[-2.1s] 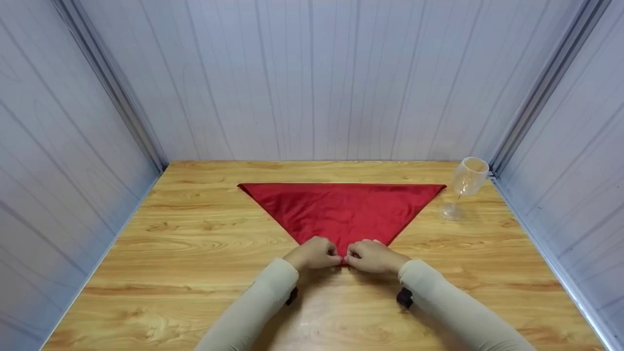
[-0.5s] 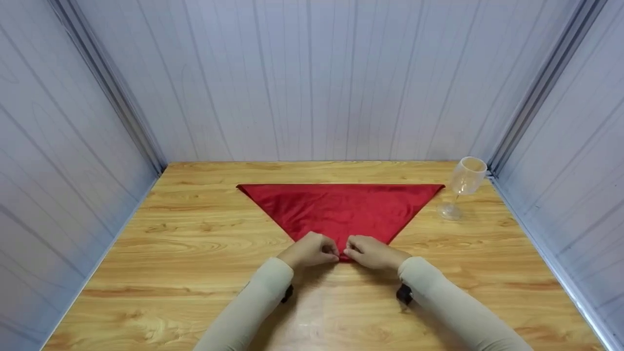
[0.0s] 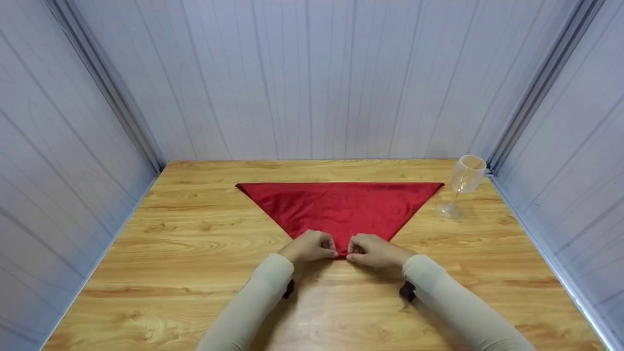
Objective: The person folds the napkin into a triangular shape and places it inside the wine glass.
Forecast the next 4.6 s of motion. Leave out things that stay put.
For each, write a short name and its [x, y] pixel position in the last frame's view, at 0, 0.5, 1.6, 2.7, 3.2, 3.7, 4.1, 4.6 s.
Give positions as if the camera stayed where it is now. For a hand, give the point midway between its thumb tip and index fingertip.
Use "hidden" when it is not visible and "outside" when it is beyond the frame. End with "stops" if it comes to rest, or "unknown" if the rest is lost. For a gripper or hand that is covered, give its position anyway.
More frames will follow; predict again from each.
right hand: [346, 255] [348, 251] [347, 249] [352, 249] [351, 251] [354, 244] stops

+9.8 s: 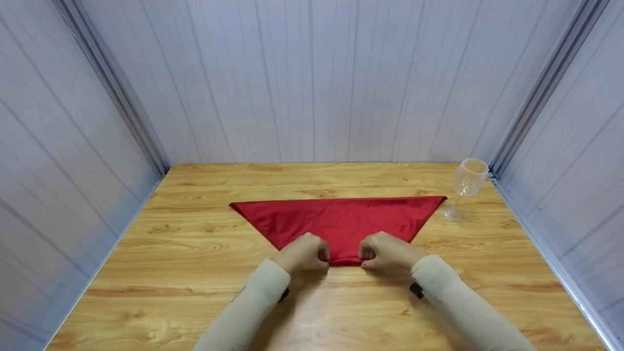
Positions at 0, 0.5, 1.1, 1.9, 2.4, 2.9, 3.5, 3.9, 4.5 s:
right hand: [359, 262] [358, 262] [358, 259] [358, 248] [358, 248] [366, 247] [364, 254] [366, 262] [366, 267]

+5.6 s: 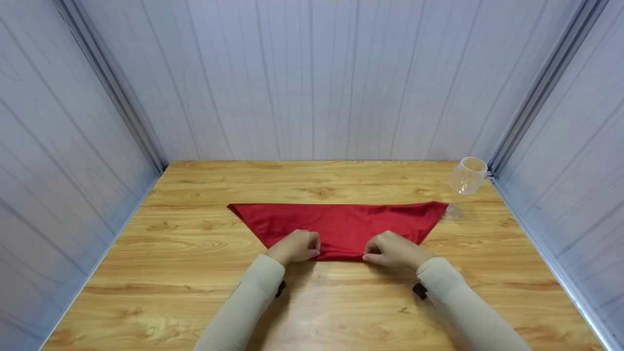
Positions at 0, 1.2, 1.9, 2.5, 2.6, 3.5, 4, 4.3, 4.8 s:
left hand: [314, 251] [312, 252] [313, 254] [314, 263] [313, 263] [311, 252] stops

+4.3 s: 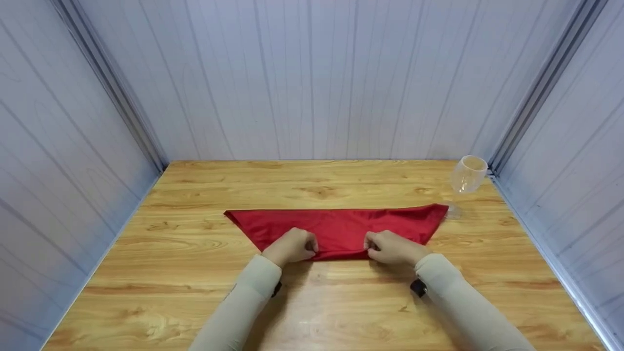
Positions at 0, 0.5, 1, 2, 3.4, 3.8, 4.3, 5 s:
right hand: [365, 249] [365, 249] [365, 250] [366, 264] [365, 251] [367, 248] [368, 251] [367, 258]

